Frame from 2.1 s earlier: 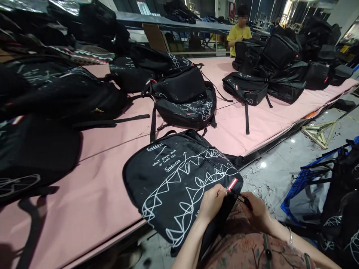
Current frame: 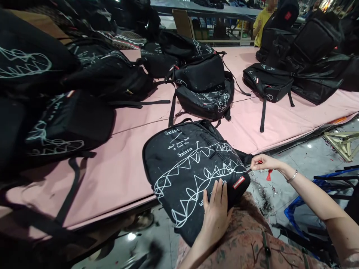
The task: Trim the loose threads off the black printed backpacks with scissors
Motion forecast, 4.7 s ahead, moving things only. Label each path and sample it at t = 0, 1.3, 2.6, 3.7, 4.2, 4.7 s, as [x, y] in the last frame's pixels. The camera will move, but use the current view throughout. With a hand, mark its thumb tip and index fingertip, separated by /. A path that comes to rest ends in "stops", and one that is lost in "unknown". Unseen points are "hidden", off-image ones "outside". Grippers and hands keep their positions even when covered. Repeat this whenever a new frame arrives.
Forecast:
black backpack with white scribble print: [194, 176] [194, 175] [198, 175] hidden hidden [205, 175]
small thread snips with red ribbon: [255, 164] [243, 172] [220, 141] hidden hidden [192, 216]
left hand: [228, 203]/[227, 184] [231, 204]/[226, 184] [203, 137]/[201, 134] [166, 197]/[172, 194] unknown
right hand: [253, 171]/[253, 171] [238, 180]/[241, 178] [218, 139]/[216, 140] unknown

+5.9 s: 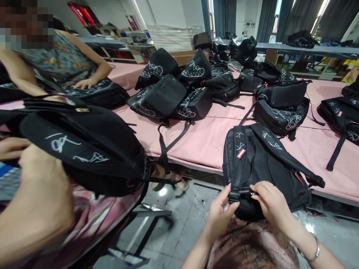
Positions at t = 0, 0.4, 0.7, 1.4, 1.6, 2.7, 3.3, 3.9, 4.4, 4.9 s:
small thread snips with red ribbon: [250, 193] [248, 191] [247, 189] [244, 188] [243, 190] [238, 173] [234, 188] [232, 188] [233, 185] [241, 188]
left hand: [238, 203]/[237, 183] [238, 203]/[238, 183] [239, 203]/[238, 183] [238, 203]/[238, 184] [238, 204]/[239, 183] [222, 192]/[222, 185] [225, 193]/[226, 192] [225, 194]/[226, 193] stops
right hand: [254, 194]/[250, 191] [253, 192]/[250, 191] [253, 191]/[249, 192] [249, 191]/[245, 189] [247, 190]/[244, 190] [233, 175]/[232, 172] [239, 190]/[232, 186] [239, 190]/[233, 186] [239, 187]/[235, 186] [236, 185]/[241, 193]

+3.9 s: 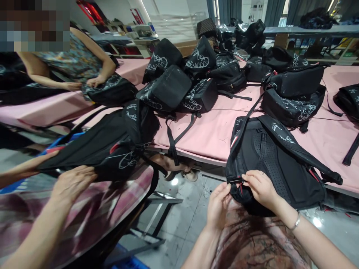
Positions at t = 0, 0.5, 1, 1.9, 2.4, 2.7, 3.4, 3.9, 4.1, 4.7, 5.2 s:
small thread snips with red ribbon: [240, 180] [240, 177] [249, 180] [286, 198] [252, 180] [256, 183] [265, 204] [265, 202] [269, 199] [269, 188] [269, 201]
left hand: [233, 186]/[234, 184] [233, 186]/[233, 185] [234, 188]/[234, 186] [249, 197]/[238, 185] [233, 215]/[226, 197] unknown
right hand: [247, 182]/[240, 178] [247, 179]/[243, 178] [244, 177]/[248, 185] [270, 184]/[270, 198] [245, 179]/[248, 183] [250, 181]/[253, 186] [263, 207]/[258, 202] [264, 205]/[259, 201] [269, 201]/[265, 198] [262, 190]/[265, 187] [273, 204]/[266, 202]

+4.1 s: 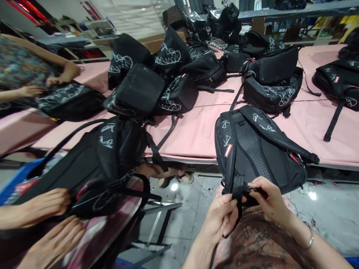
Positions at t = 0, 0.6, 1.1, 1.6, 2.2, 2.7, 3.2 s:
black backpack with white scribble print: [256, 152] [257, 150] [257, 153] [257, 151] [254, 162] [247, 163] [240, 165]
small thread snips with red ribbon: [252, 190] [252, 178] [254, 191] [270, 192] [262, 166] [234, 156] [225, 156]
left hand: [237, 201]/[239, 206] [240, 199]/[241, 203] [238, 198]/[239, 203] [224, 202]/[226, 217] [239, 169]/[237, 160] [222, 179]/[223, 169] [217, 181]/[220, 169]
right hand: [252, 192]/[248, 189] [245, 183]/[249, 178] [257, 193]/[251, 193] [263, 193]/[259, 192] [257, 166]/[256, 164] [237, 155]/[236, 155] [225, 158]/[226, 157]

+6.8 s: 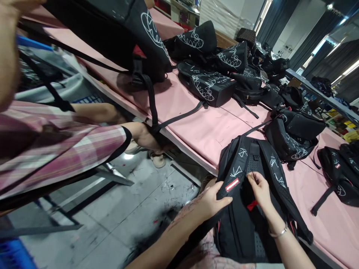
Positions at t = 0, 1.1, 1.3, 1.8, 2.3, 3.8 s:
black backpack with white scribble print: [254, 199] [252, 197] [251, 197] [252, 199] [255, 202] [264, 197]
small thread snips with red ribbon: hidden [248, 172] [243, 172] [240, 176] [243, 183] [257, 196]
left hand: [231, 198]/[232, 187] [227, 190]/[233, 182] [227, 190]/[233, 182] [229, 192]/[233, 185] [236, 193]/[239, 184] [255, 201]/[254, 183]

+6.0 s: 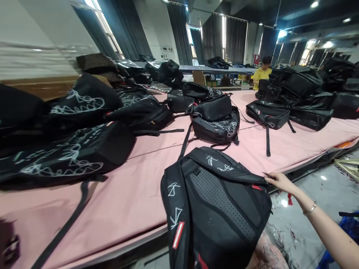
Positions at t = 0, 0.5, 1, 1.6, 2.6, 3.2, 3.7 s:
black backpack with white scribble print: [216, 208] [210, 199] [204, 204] [205, 206] [205, 207] [205, 206] [208, 202]
small thread snips with red ribbon: [269, 176] [250, 203] [234, 215] [228, 213] [230, 212] [241, 227] [235, 239]
right hand: [266, 179]/[264, 179] [240, 223]/[237, 208] [219, 238]/[220, 221] [229, 219]/[223, 212] [231, 211]/[232, 212] [233, 237]/[234, 231] [237, 236]/[231, 235]

